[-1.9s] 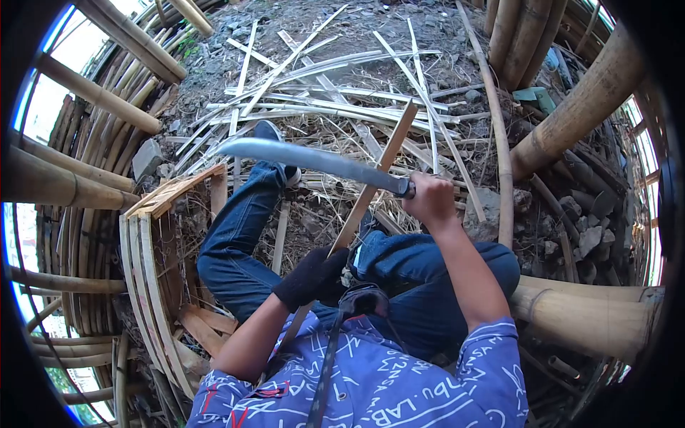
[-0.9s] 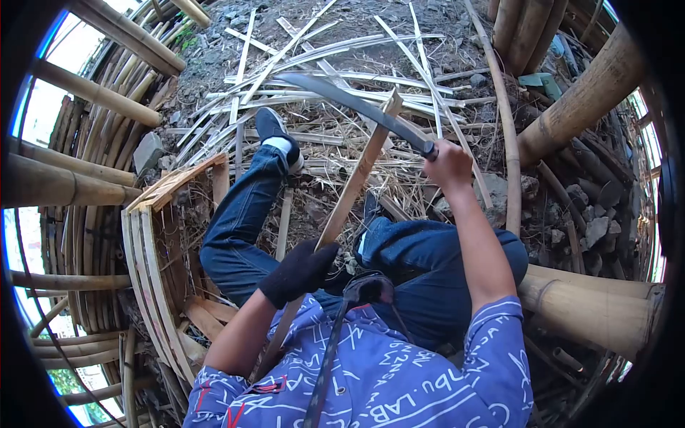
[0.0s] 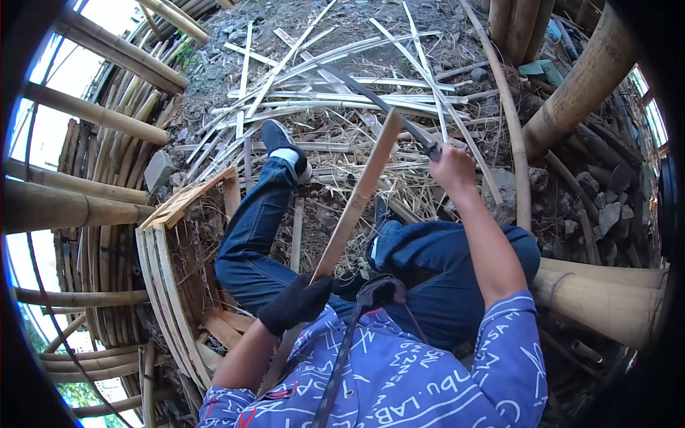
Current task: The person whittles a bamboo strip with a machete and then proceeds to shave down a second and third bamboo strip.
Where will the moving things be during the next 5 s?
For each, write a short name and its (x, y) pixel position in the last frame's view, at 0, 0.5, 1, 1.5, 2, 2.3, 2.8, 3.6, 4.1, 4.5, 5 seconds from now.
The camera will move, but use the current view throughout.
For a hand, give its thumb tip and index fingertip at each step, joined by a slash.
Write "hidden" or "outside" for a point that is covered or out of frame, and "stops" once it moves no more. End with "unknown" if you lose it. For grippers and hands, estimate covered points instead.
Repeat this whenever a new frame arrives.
machete with a dark handle: (394, 114) (389, 141) (410, 169) (406, 178) (408, 185) (408, 185) (408, 185) (408, 185) (404, 180) (403, 176) (433, 141)
long flat bamboo strip: (329, 257) (321, 241) (326, 251) (326, 254) (323, 253) (335, 248) (322, 258) (327, 255) (326, 238) (328, 239) (347, 236)
left hand: (331, 277)/(325, 294) (319, 254)/(317, 278) (323, 262)/(311, 265) (333, 256)/(325, 250) (343, 240)/(334, 229) (341, 258)/(330, 250) (326, 279)/(308, 260) (325, 264)/(325, 273) (331, 244)/(327, 262) (323, 261)/(325, 281) (332, 266)/(331, 285)
right hand: (437, 152)/(442, 153) (441, 172)/(442, 167) (452, 183)/(453, 177) (444, 213)/(449, 211) (414, 216)/(410, 200) (511, 421)/outside (419, 399)/(382, 391) (437, 198)/(440, 192) (440, 205)/(442, 202) (433, 206)/(438, 206) (479, 172)/(482, 167)

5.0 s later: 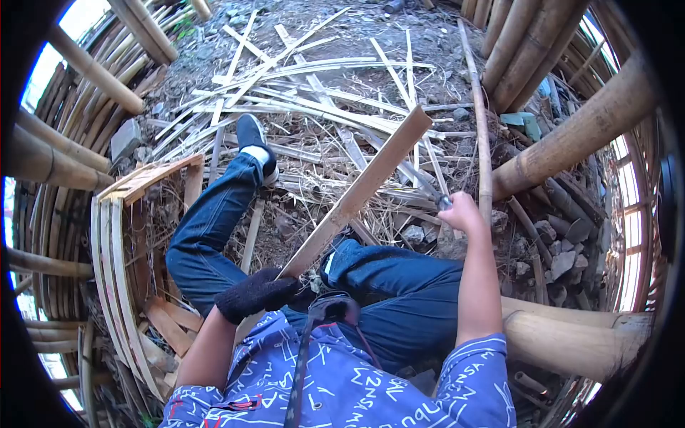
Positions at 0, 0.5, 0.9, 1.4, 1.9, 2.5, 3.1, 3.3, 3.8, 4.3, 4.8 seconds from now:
machete with a dark handle: (409, 171) (430, 163) (439, 157) (456, 143) (333, 159) (318, 174) (313, 201) (316, 175) (332, 163) (338, 168) (339, 151)
long flat bamboo strip: (312, 248) (318, 243) (324, 246) (325, 248) (317, 236) (316, 240) (319, 231) (322, 231) (330, 232) (327, 237) (305, 248)
left hand: (294, 277)/(289, 295) (301, 270)/(292, 306) (308, 273)/(297, 305) (310, 273)/(298, 303) (315, 246)/(308, 274) (318, 253)/(310, 272) (318, 245)/(313, 263) (321, 244)/(314, 263) (327, 252)/(323, 259) (327, 246)/(318, 267) (306, 259)/(298, 274)
right hand: (446, 207)/(449, 203) (450, 198)/(452, 196) (454, 195)/(457, 194) (460, 183)/(465, 185) (396, 201)/(401, 197) (394, 202)/(400, 198) (394, 204)/(399, 199) (397, 202)/(401, 197) (404, 194)/(410, 191) (411, 194)/(413, 186) (404, 185)/(408, 185)

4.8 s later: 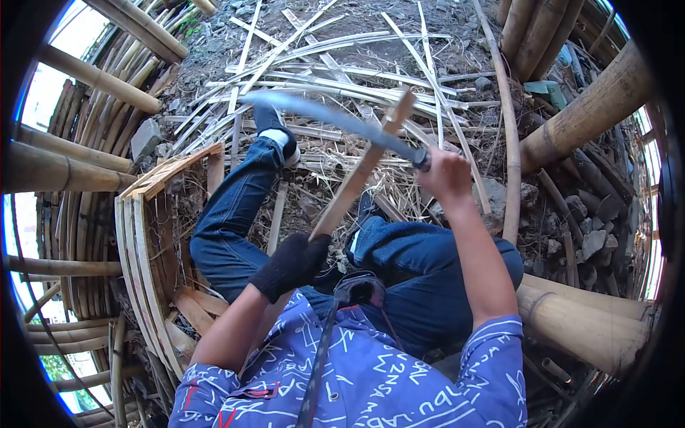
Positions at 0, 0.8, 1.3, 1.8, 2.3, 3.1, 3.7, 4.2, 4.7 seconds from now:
machete with a dark handle: (353, 124) (434, 82) (357, 136) (374, 130) (354, 143) (405, 109) (446, 83) (339, 140) (336, 151)
long flat bamboo strip: (324, 227) (313, 216) (337, 230) (331, 242) (324, 241) (319, 248) (320, 222) (332, 224) (328, 227)
left hand: (325, 238)/(318, 255) (316, 225)/(311, 250) (339, 243)/(327, 258) (332, 263)/(327, 263) (323, 264)/(314, 277) (313, 268)/(304, 292) (318, 233)/(310, 264) (336, 236)/(325, 261) (331, 250)/(318, 265)
right hand: (426, 157)/(431, 156) (445, 153)/(447, 156) (425, 169)/(432, 163) (437, 166)/(445, 160) (427, 164)/(432, 162) (447, 152)/(450, 153) (446, 151)/(448, 154) (411, 169)/(416, 165) (413, 167)/(416, 165)

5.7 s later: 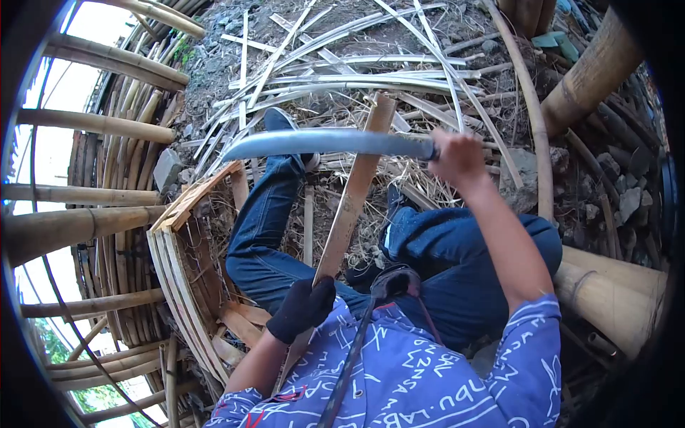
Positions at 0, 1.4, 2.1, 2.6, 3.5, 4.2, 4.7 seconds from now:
machete with a dark handle: (348, 141) (351, 146) (341, 147) (344, 161) (348, 139) (357, 139) (428, 95)
long flat bamboo strip: (333, 251) (349, 229) (336, 239) (332, 240) (320, 245) (298, 239) (329, 232)
left hand: (332, 281)/(328, 292) (352, 241)/(352, 262) (341, 246)/(342, 271) (336, 252)/(336, 275) (325, 255)/(326, 280) (299, 262)/(304, 292) (336, 237)/(336, 263)
right hand: (434, 142)/(437, 141) (427, 166)/(431, 160) (425, 157)/(428, 155) (424, 163)/(427, 161) (423, 158)/(426, 156) (425, 160)/(428, 156) (430, 149)/(439, 152)

